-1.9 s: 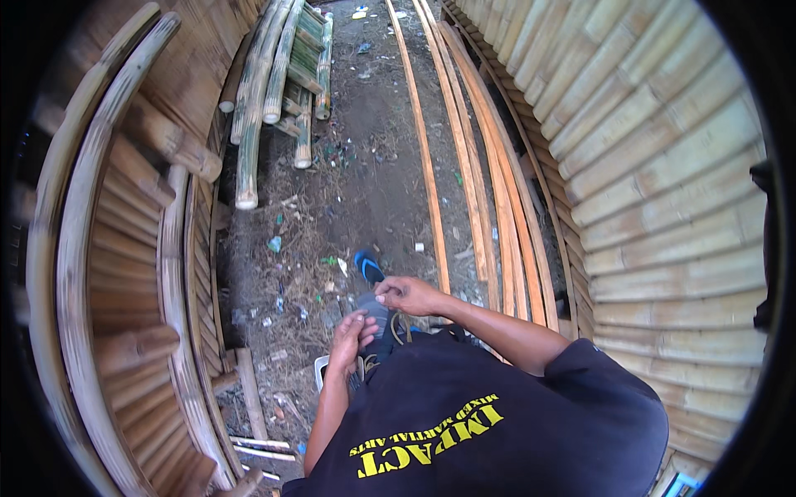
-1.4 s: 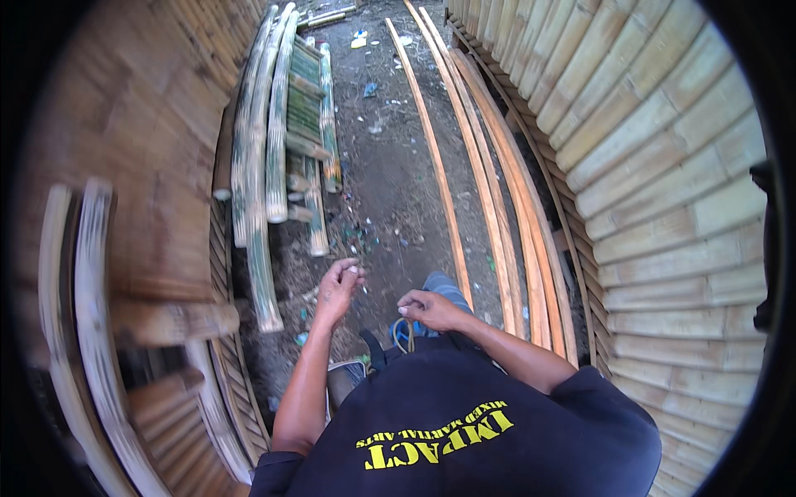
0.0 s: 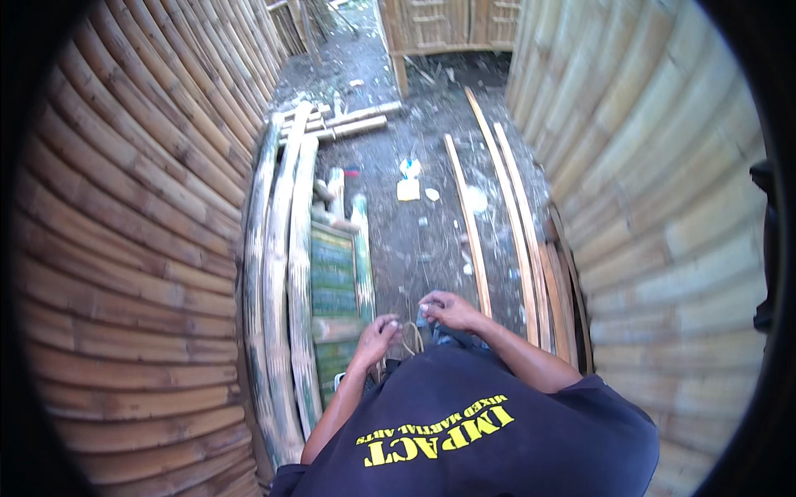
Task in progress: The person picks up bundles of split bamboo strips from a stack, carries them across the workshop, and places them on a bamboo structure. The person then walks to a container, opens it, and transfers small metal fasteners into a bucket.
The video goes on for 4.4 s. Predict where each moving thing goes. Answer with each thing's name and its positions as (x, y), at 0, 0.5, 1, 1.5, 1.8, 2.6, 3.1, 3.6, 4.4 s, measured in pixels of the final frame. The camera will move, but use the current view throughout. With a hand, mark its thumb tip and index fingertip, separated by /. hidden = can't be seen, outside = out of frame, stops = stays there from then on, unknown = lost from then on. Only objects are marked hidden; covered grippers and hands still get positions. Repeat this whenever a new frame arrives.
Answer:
left hand: (394, 323)/(396, 318) (349, 162)/(352, 165) (332, 75)/(332, 78) (323, 47)/(323, 51) (320, 26)/(320, 30) (327, 4)/(327, 6) outside outside outside
right hand: (420, 306)/(419, 307) (353, 133)/(356, 138) (352, 64)/(353, 70) (319, 14)/(319, 18) (317, 10)/(319, 14) outside outside outside outside

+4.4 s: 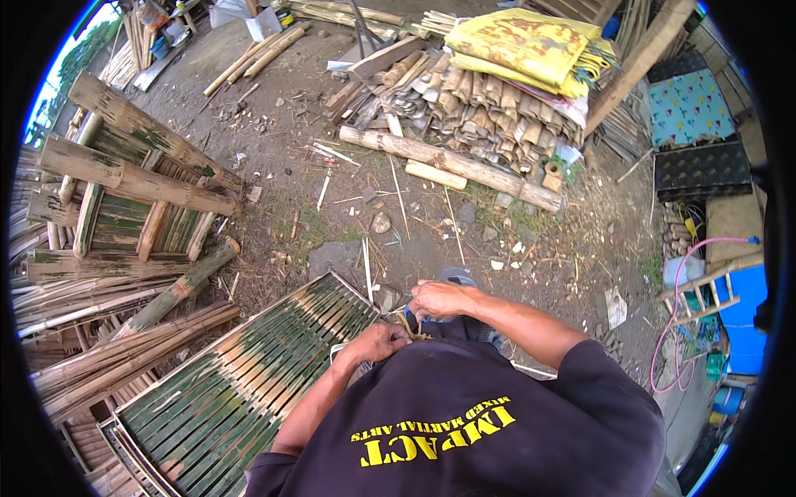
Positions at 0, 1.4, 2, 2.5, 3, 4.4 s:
white rectangular plastic container with rope: hidden hidden (173, 73) (147, 62) (159, 33) outside
left hand: (405, 341)/(404, 339) (206, 92)/(205, 98) (169, 72)/(170, 76) (153, 56)/(153, 59) (168, 27)/(167, 29) outside
right hand: (418, 321)/(424, 311) (208, 81)/(218, 85) (197, 42)/(201, 40) (160, 54)/(166, 56) (164, 35)/(169, 39) outside

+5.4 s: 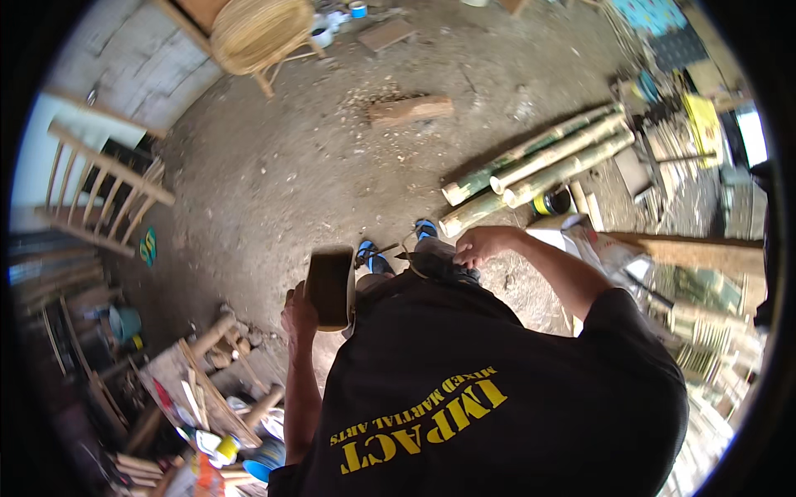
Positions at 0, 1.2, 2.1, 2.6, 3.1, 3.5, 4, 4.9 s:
white rectangular plastic container with rope: (330, 288) (335, 229) (334, 235) (332, 236) (332, 239) (324, 240) (269, 241) (224, 148)
left hand: (304, 297)/(302, 283) (307, 224)/(316, 205) (306, 228)/(316, 209) (303, 231)/(313, 211) (303, 233)/(311, 216) (296, 239)/(303, 220) (241, 238)/(243, 222) (192, 156)/(196, 139)
right hand: (448, 259)/(457, 262) (488, 222)/(488, 229) (449, 277)/(445, 269) (445, 276)/(442, 264) (432, 252)/(433, 262) (478, 249)/(473, 251) (484, 234)/(491, 245) (295, 60)/(291, 70)

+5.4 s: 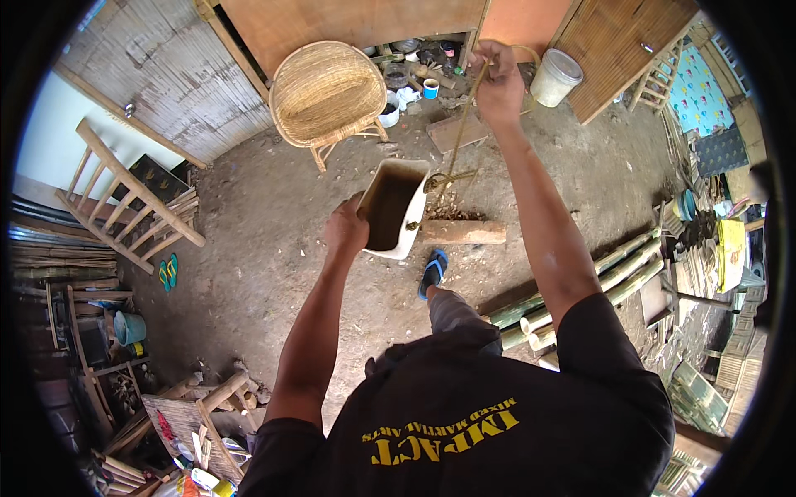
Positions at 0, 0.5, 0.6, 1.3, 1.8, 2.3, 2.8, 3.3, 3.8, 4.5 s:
white rectangular plastic container with rope: (393, 207) (424, 131) (436, 127) (436, 91) (458, 105) (433, 103) (412, 108) (425, 101) (446, 68) (446, 102)
white cut-open jug of nails: (388, 112) (388, 112) (388, 112) (388, 112) (388, 112) (405, 117) (399, 110) stops
left hand: (361, 212)/(362, 195) (399, 141)/(400, 133) (413, 131)/(412, 125) (400, 94)/(399, 91) (387, 102)/(385, 103) (403, 116)/(400, 119) (411, 123)/(407, 125) (408, 114)/(404, 120) (425, 79)/(432, 92) (448, 127)/(436, 125)
right hand: (476, 68)/(480, 59) (465, 133)/(445, 144) (467, 125)/(443, 134) (455, 89)/(440, 94) (476, 105)/(463, 111) (443, 98)/(434, 111) (420, 97)/(424, 113) (431, 89)/(426, 102) (457, 64)/(445, 71) (450, 85)/(451, 89)

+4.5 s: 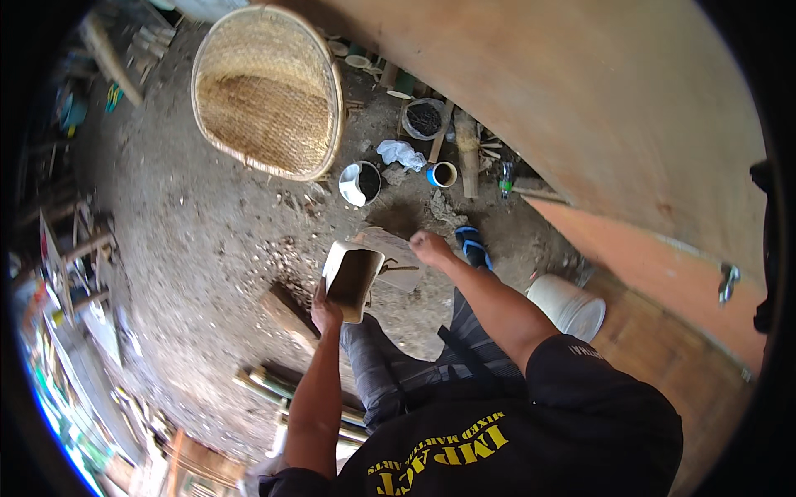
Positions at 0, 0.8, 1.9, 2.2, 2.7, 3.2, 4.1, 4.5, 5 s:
white rectangular plastic container with rope: (351, 281) (397, 257) (410, 313) stops
clear round plastic tub of nails: (423, 119) (423, 112) (364, 277) (360, 281) (366, 278) (369, 280) (367, 282) stops
left hand: (325, 297)/(323, 276) (371, 269)/(370, 257) (349, 304)/(354, 266) (344, 306)/(345, 281) (354, 304)/(355, 273) (356, 306)/(358, 276) (352, 311)/(352, 281) stops
right hand: (410, 246)/(412, 246) (429, 116)/(418, 127) (392, 273)/(391, 258) (377, 299)/(361, 283) (364, 288)/(346, 264) (368, 290)/(346, 269) (359, 281)/(349, 275) (349, 275)/(353, 282) (350, 272)/(351, 277)

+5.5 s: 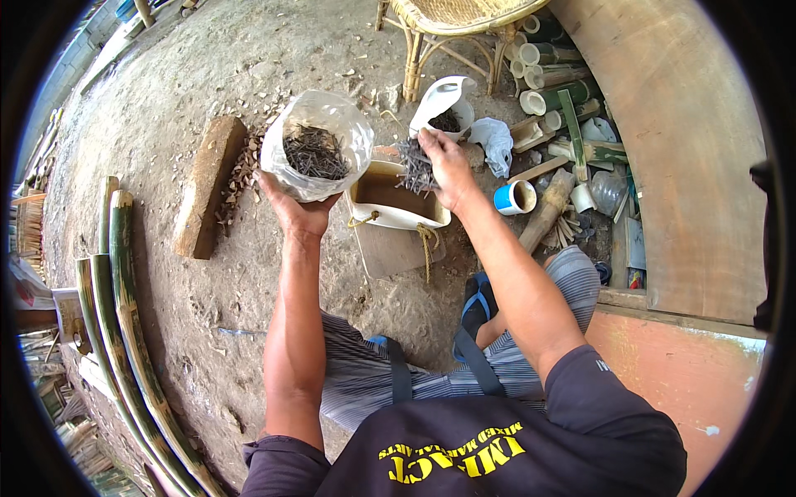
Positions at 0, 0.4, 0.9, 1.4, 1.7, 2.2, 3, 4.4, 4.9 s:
clear round plastic tub of nails: (317, 145) (329, 146) (359, 160) (370, 171) (363, 167) (364, 173) (377, 174) (370, 162) (367, 155)
handful of nails: hidden hidden hidden hidden hidden hidden (376, 173) (377, 151) (391, 139)
left hand: (253, 176)/(292, 149) (259, 171)/(303, 145) (291, 158)/(342, 142) (302, 159)/(360, 151) (295, 157)/(351, 149) (295, 163)/(348, 156) (309, 158)/(365, 157) (303, 158)/(362, 148) (295, 153)/(354, 143)
right hand: (417, 131)/(410, 139) (406, 181)/(414, 182) (350, 160)/(321, 137) (387, 205)/(344, 171) (375, 193)/(338, 166) (379, 201)/(338, 174) (385, 186)/(367, 161) (386, 158)/(369, 127) (378, 135)/(375, 123)

